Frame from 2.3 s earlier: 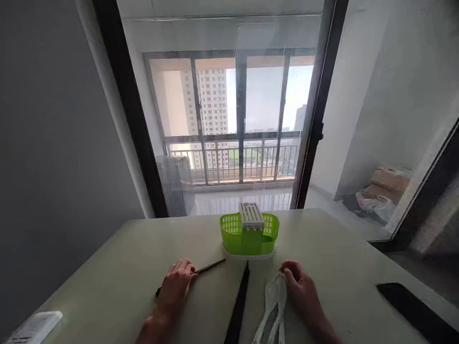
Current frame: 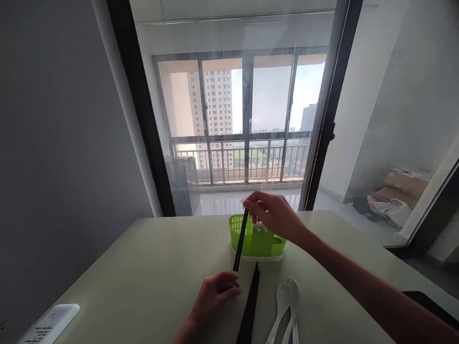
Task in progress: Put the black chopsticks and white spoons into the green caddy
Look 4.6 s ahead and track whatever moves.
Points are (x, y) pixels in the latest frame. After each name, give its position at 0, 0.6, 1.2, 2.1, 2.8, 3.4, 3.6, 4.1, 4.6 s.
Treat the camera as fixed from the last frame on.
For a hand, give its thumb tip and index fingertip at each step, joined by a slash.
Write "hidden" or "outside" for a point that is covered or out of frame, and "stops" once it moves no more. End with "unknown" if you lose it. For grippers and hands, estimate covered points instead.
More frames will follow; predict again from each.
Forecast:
pair of black chopsticks: (241, 239) (244, 216) stops
pair of black chopsticks: (248, 307) (248, 307) (248, 307) (224, 280) (221, 274) (239, 271) (235, 275) stops
left hand: (241, 292)/(240, 284) (239, 288)/(238, 290) (245, 299)/(241, 301) (215, 285)/(217, 281) (211, 279)/(215, 280) (234, 283)/(233, 285) (237, 287)/(238, 289) (239, 292)/(239, 292) (239, 292)/(239, 291)
right hand: (242, 203)/(248, 213) (241, 189)/(244, 195) (244, 191)/(243, 188) (273, 299)/(262, 301) (265, 299)/(255, 303) (240, 256)/(241, 265) (230, 259)/(235, 274) (230, 261)/(233, 275) (232, 245)/(238, 253)

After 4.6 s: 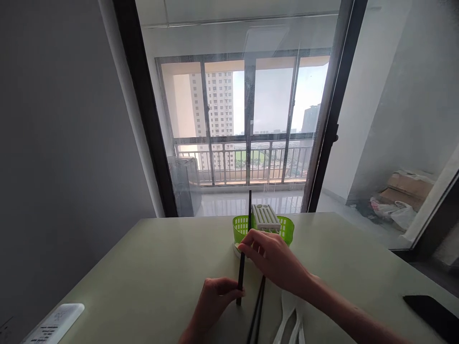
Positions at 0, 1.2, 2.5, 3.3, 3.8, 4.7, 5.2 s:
pair of black chopsticks: (241, 275) (245, 216) stops
pair of black chopsticks: (257, 312) (257, 312) (257, 312) (232, 286) (227, 283) (236, 283) (243, 275)
left hand: (244, 293)/(244, 292) (237, 279)/(237, 282) outside/(246, 322) (228, 289)/(229, 288) (223, 283)/(224, 285) (231, 284)/(231, 284) (233, 282)/(234, 287)
right hand: (238, 245)/(244, 253) (241, 192)/(248, 197) (247, 267)/(256, 272) (267, 299)/(275, 306) (267, 298)/(274, 307) (266, 284)/(264, 285) (259, 267)/(257, 276)

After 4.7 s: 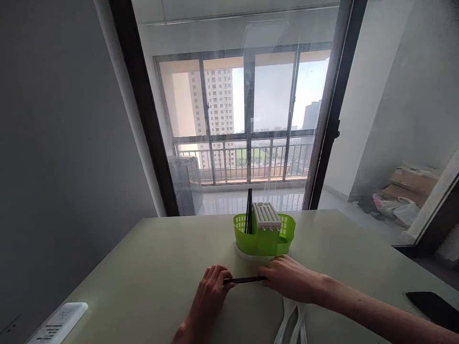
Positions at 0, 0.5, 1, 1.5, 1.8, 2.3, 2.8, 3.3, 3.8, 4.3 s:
pair of black chopsticks: (237, 281) (243, 273) (240, 280) (241, 284) (243, 279) (245, 275) (250, 262) (250, 202) (242, 215) (245, 214)
left hand: (232, 282)/(232, 281) (234, 280)/(235, 284) (242, 289)/(244, 288) (247, 295)/(248, 296) (248, 296)/(249, 292) (248, 298)/(251, 296) (247, 302)/(252, 305) (247, 299)/(249, 300) (246, 302)/(248, 299) (245, 302)/(247, 299)
right hand: (267, 282)/(265, 282) (259, 265)/(258, 274) (240, 267)/(241, 277) (233, 269)/(235, 278) (235, 263)/(237, 270) (239, 252)/(244, 257) (252, 223)/(259, 230) (252, 175)/(258, 181) (240, 192)/(244, 196) (242, 190)/(243, 190)

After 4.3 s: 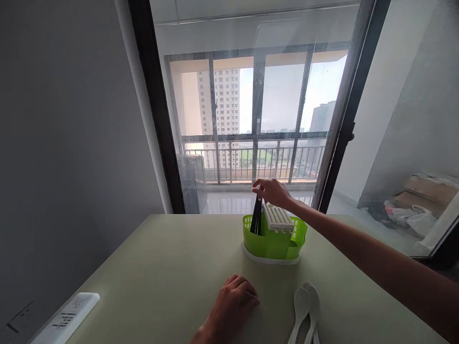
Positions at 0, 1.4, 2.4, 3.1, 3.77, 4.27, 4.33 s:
white plastic spoon: (300, 315) (300, 315) (288, 327) (287, 329) (286, 327) (253, 287) (255, 284)
left hand: (254, 303)/(256, 300) (253, 300)/(256, 302) (254, 301)/(256, 302) (255, 301)/(257, 304) (254, 302)/(257, 303) (261, 298)/(259, 300) (261, 297)/(259, 296)
right hand: (252, 189)/(253, 189) (320, 312)/(294, 314) (294, 310)/(295, 319) (289, 316)/(296, 320) (289, 309)/(299, 317) (264, 299)/(263, 299) (263, 298)/(263, 300)

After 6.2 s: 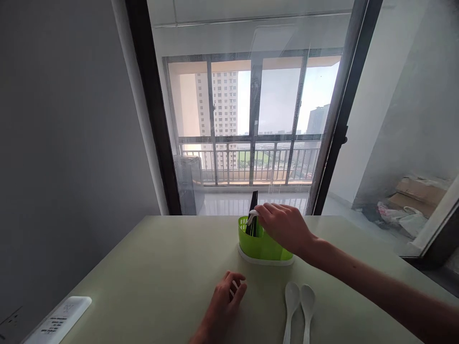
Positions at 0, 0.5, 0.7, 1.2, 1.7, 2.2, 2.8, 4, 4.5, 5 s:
white plastic spoon: (252, 216) (248, 229) (248, 231) (250, 231) (255, 234) stops
white plastic spoon: (308, 313) (308, 313) (308, 313) (308, 313) (308, 313) (308, 313) (310, 318) (245, 223) (244, 221) (246, 231)
left hand: (246, 282)/(247, 284) (247, 284)/(248, 289) (247, 285)/(248, 291) (247, 285)/(248, 293) (246, 287)/(248, 295) (247, 287)/(248, 296) (247, 287)/(248, 296) (247, 292)/(248, 298) stops
right hand: (260, 214)/(258, 215) (256, 227)/(252, 229) (255, 230)/(252, 231) (257, 231)/(253, 231) (262, 238)/(256, 231) (300, 261)/(294, 257) (305, 299)/(315, 303) (249, 221)/(246, 223) (248, 234)/(243, 231) (258, 259)/(251, 260)

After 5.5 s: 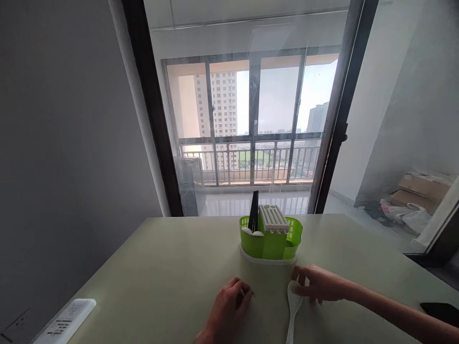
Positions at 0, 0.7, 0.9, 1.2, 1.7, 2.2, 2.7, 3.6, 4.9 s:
white plastic spoon: (293, 309) (259, 205) (251, 209) (244, 216) (241, 223) (239, 223) (237, 222) (241, 224) (241, 224)
green utensil caddy: (270, 240) (270, 240) (270, 240) (270, 240) (270, 240) (270, 240) (270, 240) (270, 240) (313, 228)
right hand: (295, 291)/(295, 287) (271, 195)/(272, 195) (257, 198)/(260, 202) (246, 214)/(245, 215) (240, 226)/(238, 221) (235, 225)/(237, 220) (232, 222)/(236, 223) (262, 219)/(265, 208) (319, 208)/(313, 200)

